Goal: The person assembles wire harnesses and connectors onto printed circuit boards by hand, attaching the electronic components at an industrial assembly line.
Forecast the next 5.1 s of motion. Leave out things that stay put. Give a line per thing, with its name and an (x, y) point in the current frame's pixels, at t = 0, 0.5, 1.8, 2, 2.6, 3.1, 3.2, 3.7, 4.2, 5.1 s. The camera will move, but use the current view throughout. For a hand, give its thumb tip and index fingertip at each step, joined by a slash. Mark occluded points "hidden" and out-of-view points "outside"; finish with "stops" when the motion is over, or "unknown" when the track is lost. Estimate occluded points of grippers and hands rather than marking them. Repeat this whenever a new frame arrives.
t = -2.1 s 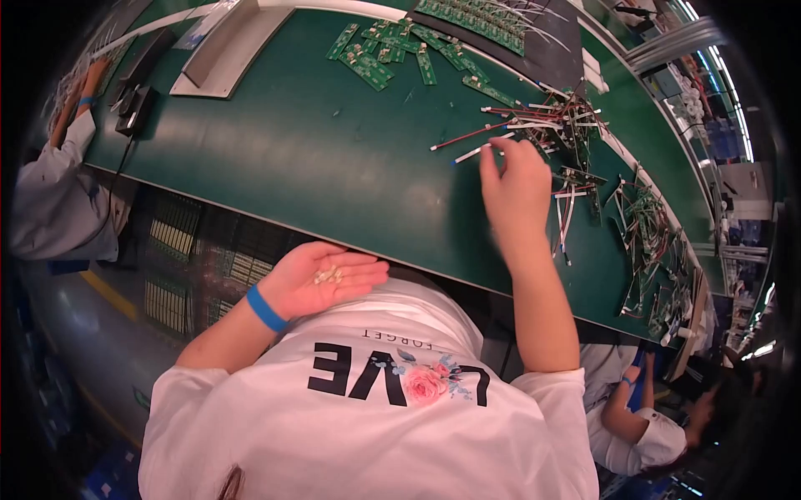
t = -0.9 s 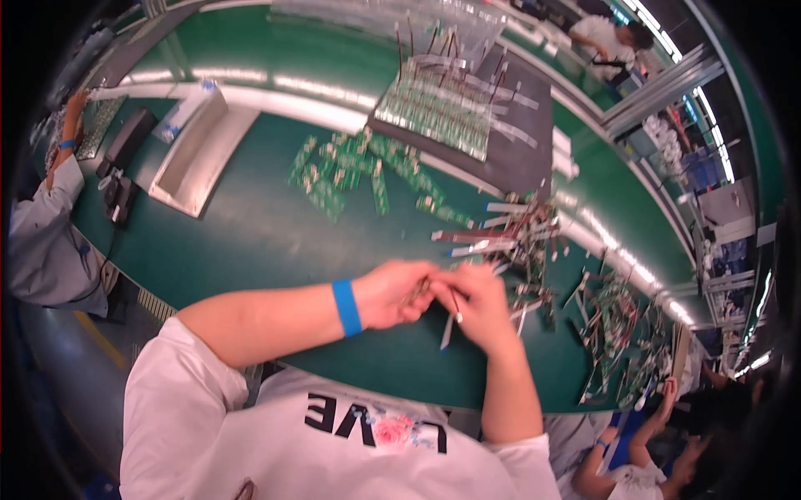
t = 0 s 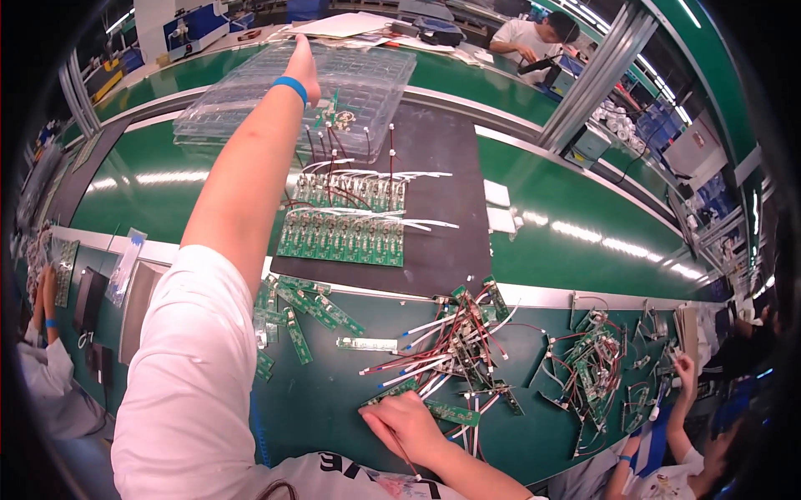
green board with ribbon cable and red wire: (390, 395) (410, 377) (478, 407) (478, 407) (478, 407) (478, 407) (478, 407) (478, 407) hidden hidden
pile of narrow green circuit boards: (288, 306) (288, 306) (302, 345) (296, 348) (286, 344) stops
narrow green circuit board: hidden hidden (331, 400) (328, 397) (364, 416) (385, 396) (374, 401) (344, 448) (346, 433) (333, 400)
green board with ribbon cable and red wire: hidden hidden hidden hidden hidden hidden hidden hidden (491, 390) (474, 403)
left hand: (296, 35)/(305, 62) (227, 266)/(224, 233) (337, 372)/(355, 348) (302, 401)/(304, 360) (323, 420)/(329, 415) (314, 403)/(322, 399) (320, 399)/(328, 391) (319, 461)/(326, 458) (325, 452)/(326, 443) (317, 431)/(316, 415)
right hand: (366, 418)/(367, 413) (398, 374)/(398, 368) (409, 404)/(420, 390) (337, 426)/(346, 411) (355, 421)/(360, 419) (378, 397)/(381, 400) (374, 403)/(375, 405) (352, 443)/(353, 443) (492, 410)/(479, 401) (623, 417)/(629, 398)

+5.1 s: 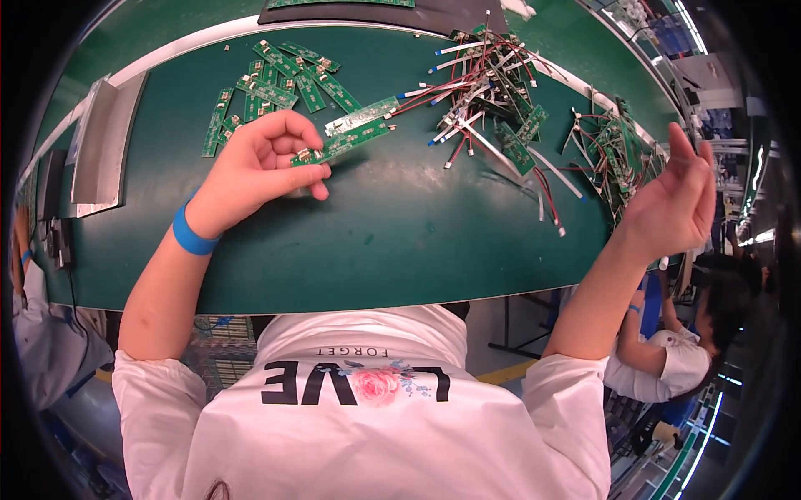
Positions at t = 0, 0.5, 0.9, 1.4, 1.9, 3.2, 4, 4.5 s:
narrow green circuit board: (340, 144) (348, 148) (347, 178) (345, 165) (352, 174) stops
green board with ribbon cable and red wire: (526, 137) (502, 64) (356, 148) (356, 158) (379, 165) (352, 145) stops
left hand: (320, 173)/(319, 147) (322, 165)/(327, 145) (319, 181)/(325, 168) (333, 191)/(341, 187) (325, 213)/(330, 208) (322, 179)/(338, 166) (320, 184)/(339, 163) (319, 185)/(338, 165)
right hand: (702, 160)/(703, 139) (613, 51)/(604, 22) (388, 153)/(363, 124) (375, 211)/(341, 167) (371, 186)/(376, 184) (360, 176)/(366, 170) stops

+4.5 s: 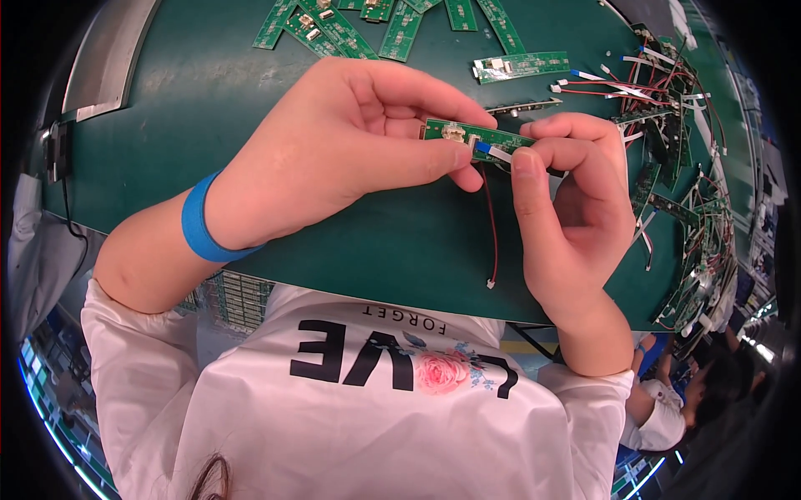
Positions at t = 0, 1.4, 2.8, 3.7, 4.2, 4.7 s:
narrow green circuit board: (483, 141) (500, 152) (420, 3) (463, 30) (445, 12) (526, 142)
green board with ribbon cable and red wire: (519, 109) (517, 124) (488, 151) (478, 153) (473, 126) (506, 170)
left hand: (452, 154)/(482, 127) (457, 160)/(492, 132) (427, 22)/outside (461, 42)/(509, 14) (443, 29)/outside (442, 141)/(555, 152)
right hand: (511, 159)/(526, 158) (494, 166)/(506, 134) (500, 263)/(489, 238) (477, 173)/(502, 114) (527, 150)/(512, 100) (472, 145)/(478, 105)

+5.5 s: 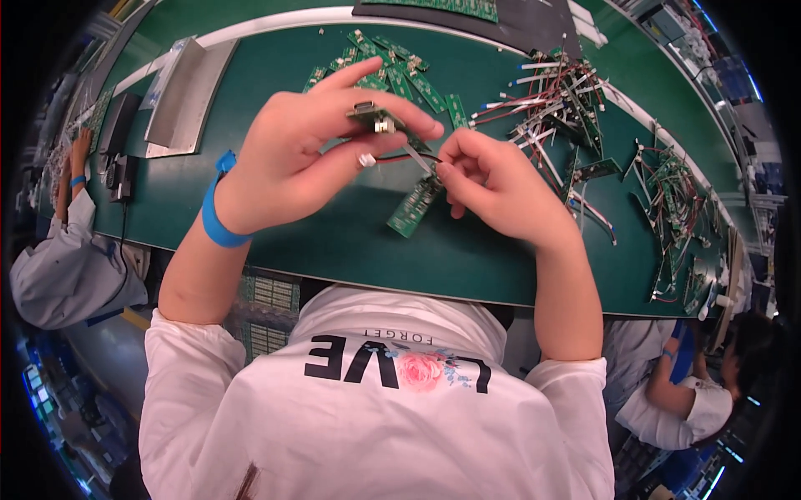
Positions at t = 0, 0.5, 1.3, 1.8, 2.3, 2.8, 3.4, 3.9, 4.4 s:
narrow green circuit board: (386, 125) (388, 97) (423, 130) (437, 141) (442, 152) (434, 166) (673, 152) hidden hidden
green board with ribbon cable and red wire: (417, 204) (471, 174) (445, 188) (445, 200) (445, 192) (588, 178) (674, 179) hidden hidden
narrow green circuit board: hidden hidden (343, 118) (343, 118) (343, 118) (343, 118) (343, 118) (367, 72) (483, 127)
left hand: (365, 134)/(404, 131) (395, 103)/(425, 76) (415, 148)/(428, 101) (405, 160)/(437, 119) (411, 168)/(444, 124) (408, 187)/(452, 139) (344, 144)/(356, 101) (380, 58)/(379, 60) (427, 149)/(442, 127)
right hand: (436, 178)/(439, 177) (484, 125)/(474, 150) (448, 160)/(446, 130) (443, 159)/(444, 137) (452, 169)/(450, 151) (449, 180)/(445, 175) (692, 164)/(684, 160) (519, 146)/(540, 113) (507, 122)/(482, 99)

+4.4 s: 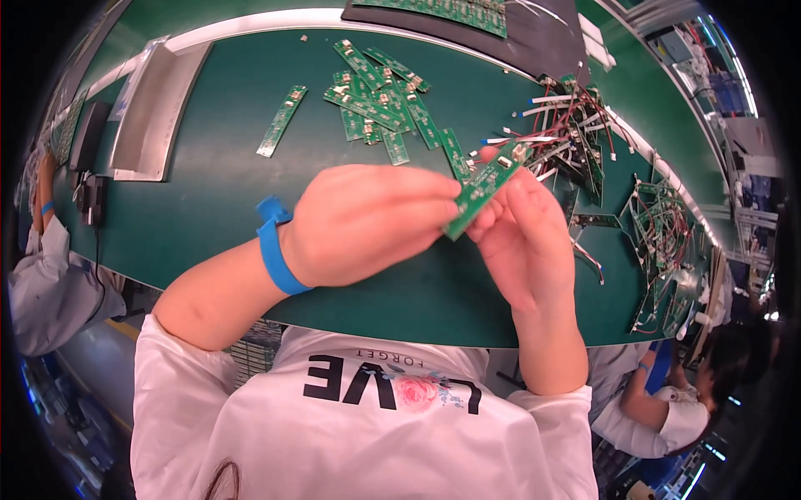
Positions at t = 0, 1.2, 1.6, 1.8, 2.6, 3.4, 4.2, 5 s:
narrow green circuit board: (486, 190) (460, 249) (457, 253) (458, 249) (457, 216) hidden hidden (456, 203)
green board with ribbon cable and dark wires: hidden (576, 97) (549, 82) (573, 76) (577, 69) stops
green board with ribbon cable and dark wires: hidden hidden hidden hidden (503, 232) (475, 227) (476, 228) (479, 234)
left hand: (420, 211)/(440, 193) (423, 272)/(432, 255) (424, 268)/(440, 241) (425, 265)/(443, 239) (432, 235)/(444, 209) unknown
right hand: (514, 189)/(487, 151) (573, 201)/(578, 187) (561, 93)/(552, 85) (590, 59)/(580, 57) (541, 189)/(538, 181) (495, 214)/(499, 214) (490, 215)/(498, 213) (483, 217)/(487, 213)

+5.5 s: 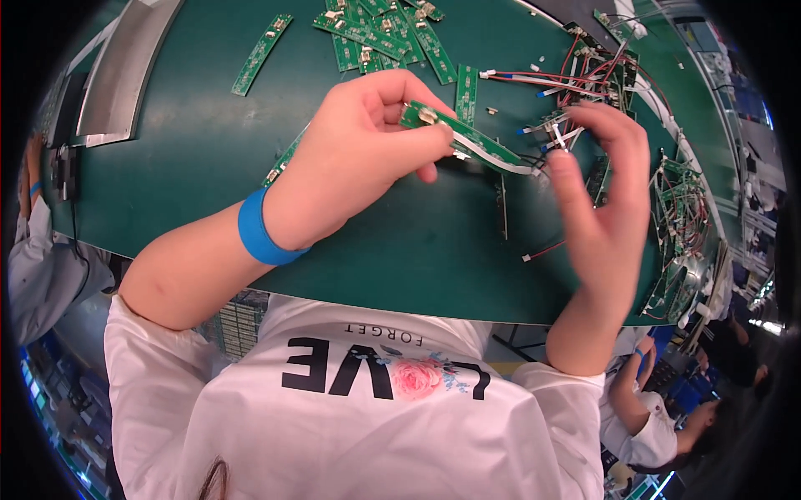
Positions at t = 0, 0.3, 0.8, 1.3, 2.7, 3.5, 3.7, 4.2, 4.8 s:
narrow green circuit board: (461, 132) (441, 102) (422, 87) (426, 91) (472, 168) (699, 246) hidden hidden hidden
green board with ribbon cable and dark wires: (503, 204) (486, 198) (429, 147) (461, 213) hidden (689, 259) hidden hidden hidden
narrow green circuit board: (287, 156) (287, 156) (287, 156) (287, 156) (287, 156) (319, 116) (354, 114) (472, 132) (521, 157)
left hand: (450, 140)/(451, 124) (441, 114)/(442, 90) (426, 85)/(424, 58) (436, 119)/(466, 73) (432, 186)/(499, 118) (317, 137)/(316, 104) (336, 121)/(342, 97) (439, 150)/(457, 136) (445, 199)/(478, 142)
right hand: (550, 151)/(576, 118) (543, 201)/(555, 170) (519, 203)/(524, 135) (542, 170)/(556, 95) (475, 187)/(485, 172) (694, 236)/(705, 237) (572, 200)/(594, 173) (455, 144)/(452, 124) (574, 152)/(543, 114)

